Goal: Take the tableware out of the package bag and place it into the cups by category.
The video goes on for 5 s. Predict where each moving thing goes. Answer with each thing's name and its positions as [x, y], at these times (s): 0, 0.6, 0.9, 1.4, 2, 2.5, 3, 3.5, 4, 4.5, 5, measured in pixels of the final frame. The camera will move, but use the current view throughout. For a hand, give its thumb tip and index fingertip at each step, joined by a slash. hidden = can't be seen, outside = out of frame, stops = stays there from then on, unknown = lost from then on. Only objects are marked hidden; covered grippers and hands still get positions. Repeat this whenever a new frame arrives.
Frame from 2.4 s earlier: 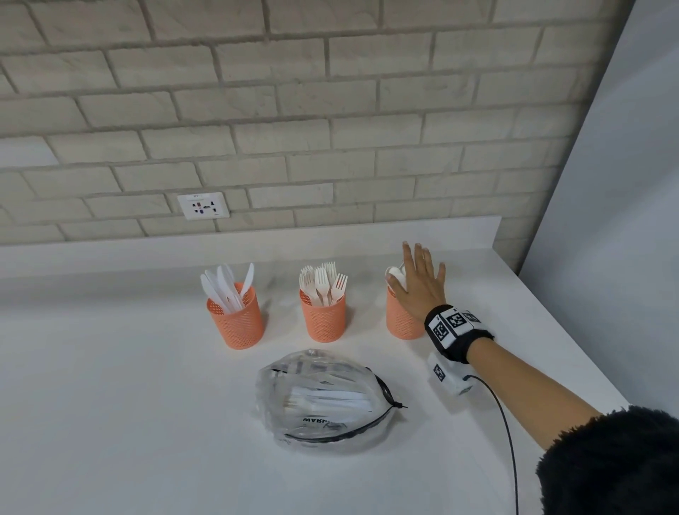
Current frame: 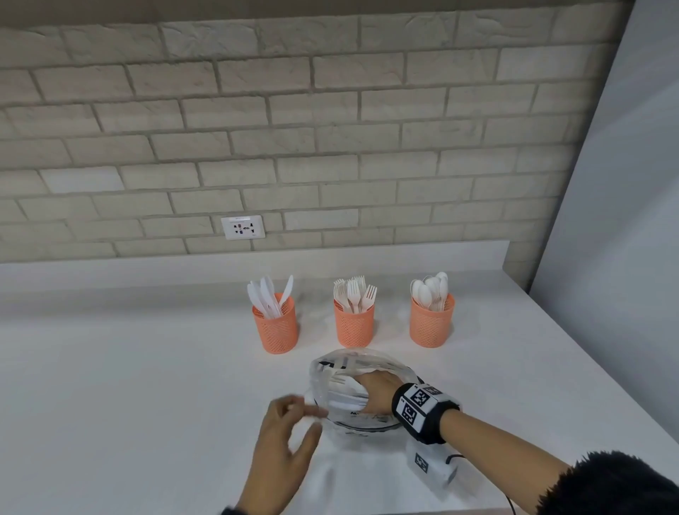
clear plastic drawstring bag: [359, 395] [360, 390] [359, 392] [362, 388] [376, 383] stops
bunch of white plastic cutlery: hidden [348, 387] [352, 378] [344, 372] [400, 298] [389, 303] [390, 301] [383, 302] [376, 329] [379, 324] [378, 324]

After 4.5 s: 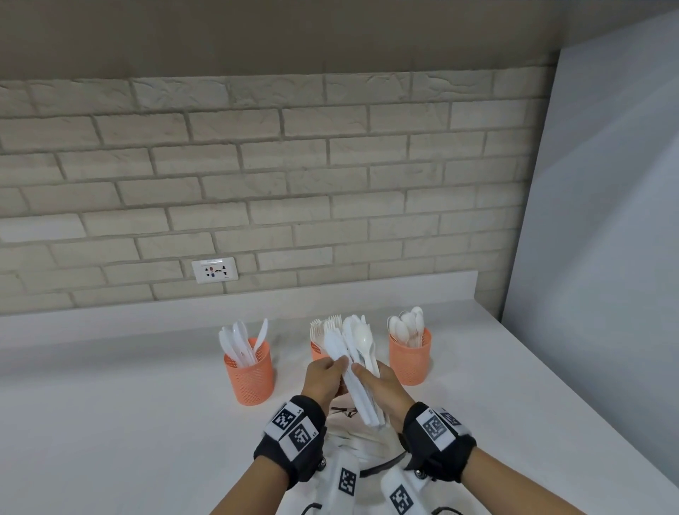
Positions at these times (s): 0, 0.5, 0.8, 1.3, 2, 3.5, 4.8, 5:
bunch of white plastic cutlery: [358, 366] [356, 366] [358, 368] [362, 362] [371, 366] [347, 381] [368, 371] [370, 372]
left hand: [345, 360]/[353, 366] [343, 357]/[345, 359] [346, 359]/[350, 360] [344, 348]/[356, 356] [325, 350]/[334, 355] [356, 354]/[350, 357] [347, 358]/[351, 365] [351, 361]/[351, 366]
right hand: [352, 361]/[345, 358] [351, 361]/[346, 361] [348, 363]/[347, 360] [345, 359]/[343, 357] [359, 353]/[349, 367] [336, 401]/[334, 397] [353, 364]/[346, 374] [355, 367]/[346, 371]

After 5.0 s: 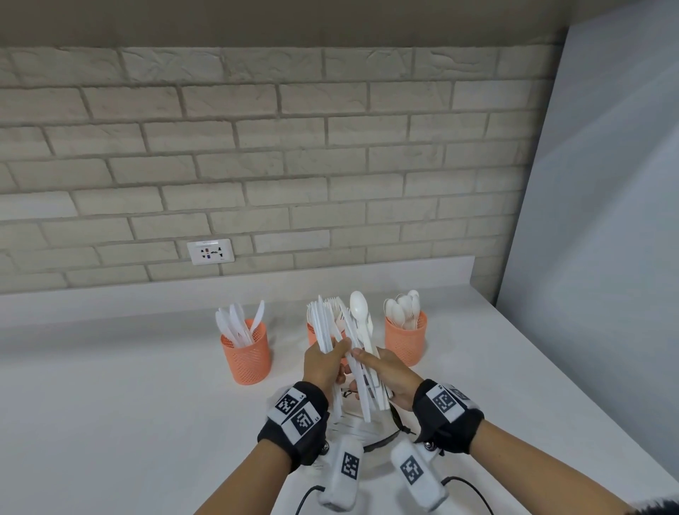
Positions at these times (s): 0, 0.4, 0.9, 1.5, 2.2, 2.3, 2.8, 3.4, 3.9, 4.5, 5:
bunch of white plastic cutlery: [366, 353] [364, 351] [365, 349] [363, 348] [365, 352] [369, 352] [372, 342] [357, 326] [365, 328] [357, 335] [357, 345]
bunch of white plastic knives: [327, 345] [328, 343] [313, 347] [323, 345] [327, 346] [326, 346] [330, 354] [236, 275] [240, 301] [241, 312] [242, 322]
left hand: [347, 341]/[347, 346] [347, 343]/[348, 352] [318, 333]/[326, 345] [332, 326]/[340, 341] [348, 333]/[350, 344] [341, 330]/[349, 344] [348, 329]/[348, 354] [253, 263]/[251, 281] [261, 299]/[257, 303] [265, 285]/[258, 273] [355, 325]/[346, 335]
right hand: [352, 347]/[342, 351] [350, 348]/[341, 347] [350, 349]/[350, 353] [357, 333]/[348, 347] [352, 344]/[342, 344] [356, 345]/[346, 344] [358, 338]/[362, 342] [336, 319]/[337, 324] [347, 320]/[348, 328] [350, 318]/[342, 327] [357, 334]/[346, 349]

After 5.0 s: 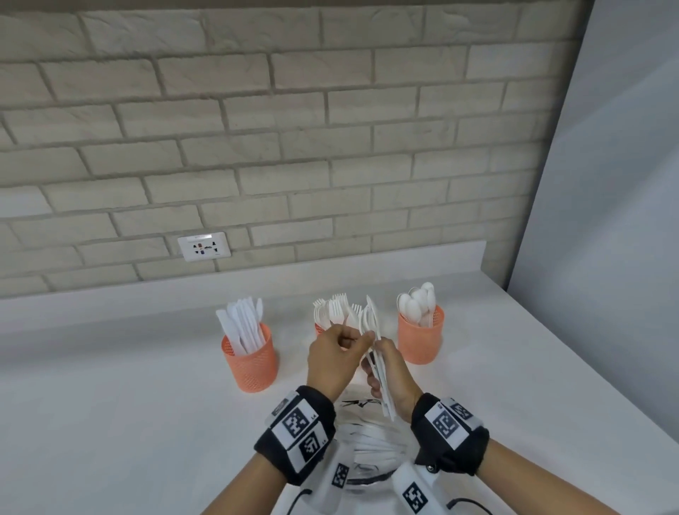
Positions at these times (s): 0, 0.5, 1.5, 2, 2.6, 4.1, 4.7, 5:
bunch of white plastic cutlery: [376, 353] [388, 366] [392, 342] [378, 349] [399, 357] [461, 316] [460, 274] [448, 284]
bunch of white plastic forks: hidden hidden [355, 337] [353, 336] [292, 329] [320, 328] [292, 280] [307, 292]
left hand: [372, 330]/[363, 341] [377, 347]/[369, 352] [384, 340]/[386, 346] [365, 339]/[364, 342] [303, 303]/[304, 312] [338, 305]/[344, 314] [295, 249]/[307, 272] [310, 266]/[322, 287]
right hand: [374, 339]/[363, 357] [383, 358]/[370, 368] [383, 351]/[373, 354] [373, 362]/[359, 361] [397, 361]/[372, 349] [434, 280]/[452, 300] [455, 236]/[454, 257] [442, 249]/[444, 272]

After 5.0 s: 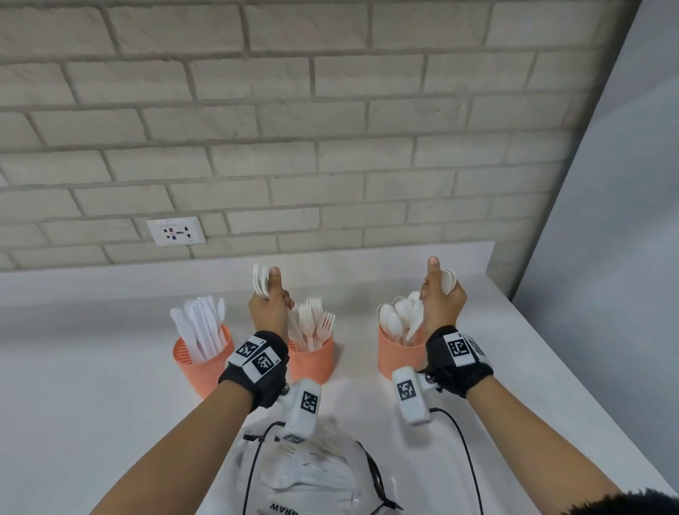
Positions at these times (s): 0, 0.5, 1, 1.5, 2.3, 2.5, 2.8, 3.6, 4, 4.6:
clear plastic drawstring bag: [313, 473] [313, 473] [313, 473] [313, 473] [298, 488] [303, 481] [306, 477] [302, 474] [297, 475] [295, 474]
bunch of white plastic forks: [271, 297] [312, 325] stops
bunch of white forks and spoons: hidden hidden hidden hidden hidden hidden [294, 458] [289, 450] [288, 450] [283, 448]
left hand: [274, 268]/[285, 295] [313, 302]/[308, 292] [341, 308]/[338, 289] [331, 318]/[310, 297] [272, 431]/[258, 448] [259, 472]/[260, 452] [256, 481]/[261, 427] [257, 480]/[261, 429] [253, 479]/[252, 429] [253, 478]/[246, 427]
right hand: [432, 258]/[431, 287] [418, 294]/[416, 284] [385, 308]/[382, 287] [392, 312]/[400, 283] [286, 490]/[289, 475] [307, 475]/[316, 458] [292, 488]/[303, 438] [290, 483]/[307, 453] [303, 477]/[314, 449] [272, 484]/[281, 438]

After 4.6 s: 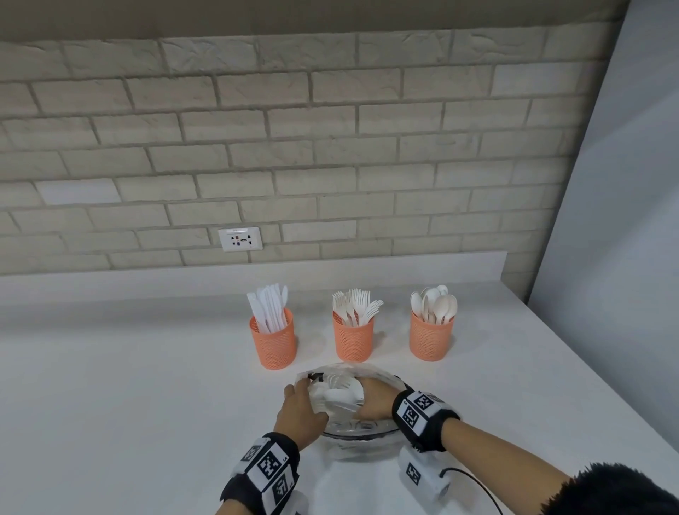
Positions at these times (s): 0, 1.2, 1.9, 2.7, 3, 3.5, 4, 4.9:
bunch of white forks and spoons: [342, 394] [396, 310] [379, 316] [394, 314] [392, 323] [388, 335] [390, 342] [383, 335]
single white plastic knife: hidden hidden hidden [381, 293] [367, 307] [362, 318] [267, 280] hidden
left hand: [321, 412]/[312, 379] [334, 337]/[334, 329] [362, 342]/[397, 344] [373, 346]/[381, 346] [370, 310]/[365, 302] [362, 306]/[355, 313] [255, 266]/[259, 267] [285, 301]/[270, 281]
right hand: [337, 416]/[338, 389] [375, 302]/[381, 307] [358, 313]/[367, 304] [373, 323]/[377, 312] [372, 339]/[378, 324] [358, 352]/[367, 331] [368, 349]/[377, 355] [364, 336]/[364, 336]

